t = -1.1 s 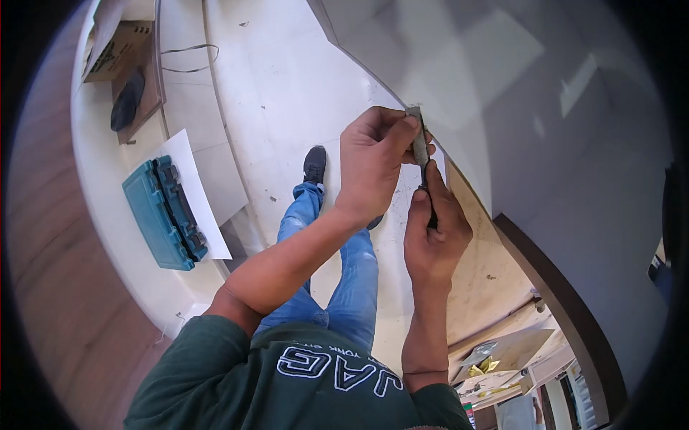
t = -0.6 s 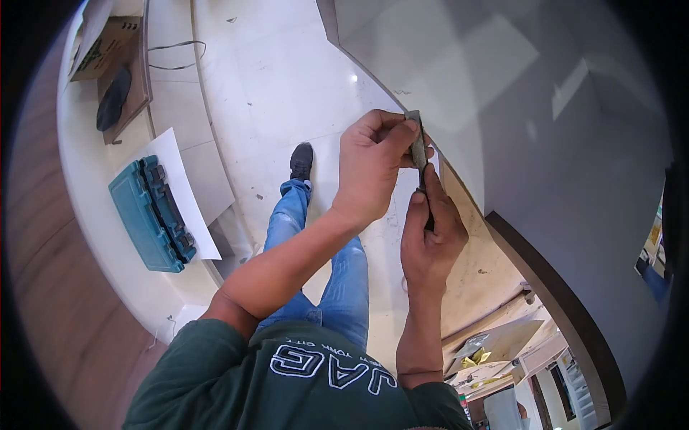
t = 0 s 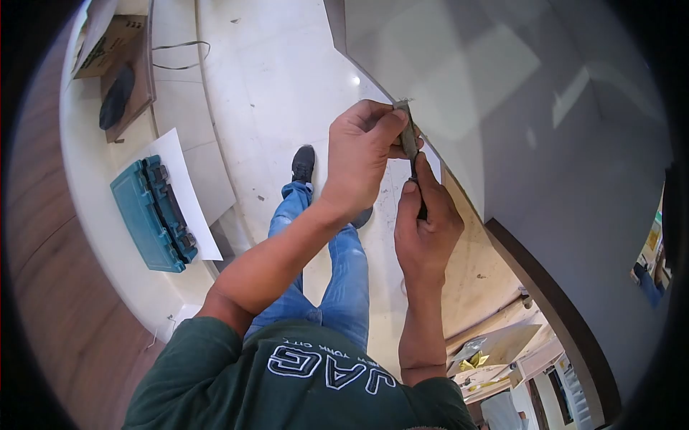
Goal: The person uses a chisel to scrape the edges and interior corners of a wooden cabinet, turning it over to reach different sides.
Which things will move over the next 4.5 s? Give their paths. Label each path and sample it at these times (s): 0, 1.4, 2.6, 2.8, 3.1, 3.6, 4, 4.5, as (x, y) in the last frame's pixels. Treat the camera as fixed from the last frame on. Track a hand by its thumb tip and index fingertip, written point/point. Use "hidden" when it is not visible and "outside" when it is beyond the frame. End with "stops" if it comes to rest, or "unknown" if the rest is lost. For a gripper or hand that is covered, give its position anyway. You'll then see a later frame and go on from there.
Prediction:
metal chisel with black handle: (413, 160) (392, 137) (378, 119) (376, 112) (400, 140) (415, 246) (395, 274) (394, 280)
left hand: (406, 111)/(406, 116) (375, 81)/(377, 87) (360, 62)/(361, 72) (356, 58)/(357, 68) (358, 76)/(360, 76) (345, 48)/(351, 43) (337, 47)/(359, 47) (396, 91)/(378, 71)
right hand: (415, 185)/(424, 155) (393, 158)/(402, 125) (379, 137)/(386, 105) (377, 130)/(382, 100) (396, 164)/(409, 135) (404, 263)/(413, 240) (389, 287)/(397, 267) (387, 295)/(398, 276)

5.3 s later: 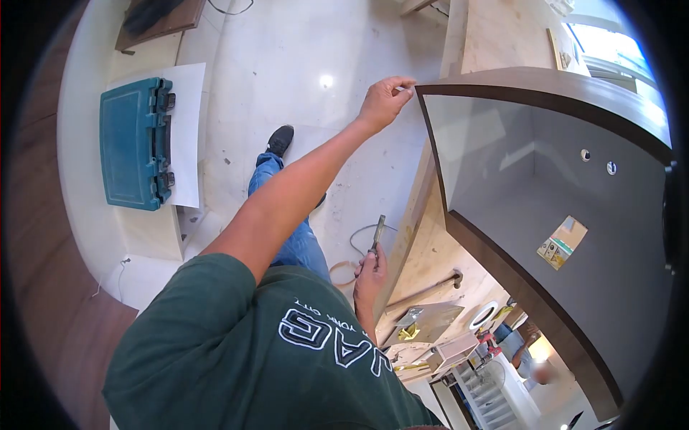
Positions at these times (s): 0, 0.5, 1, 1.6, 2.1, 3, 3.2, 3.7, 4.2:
metal chisel with black handle: (375, 244) (368, 239) (364, 234) (373, 249) (370, 246) (372, 256) (370, 261) (372, 262) (388, 253)
left hand: (411, 90)/(415, 85) (410, 82)/(414, 82) (416, 84)/(415, 86) (413, 81)/(415, 81) (414, 80)/(414, 83) (435, 170)/(441, 163) (438, 171)/(451, 168) (435, 179)/(449, 175) (416, 182)/(431, 175)
right hand: (370, 252)/(375, 242) (363, 245)/(367, 236) (361, 241)/(366, 233) (369, 255)/(373, 246) (367, 254)/(371, 245) (371, 262)/(373, 253) (368, 267)/(371, 257) (371, 268)/(373, 259) (386, 260)/(388, 250)

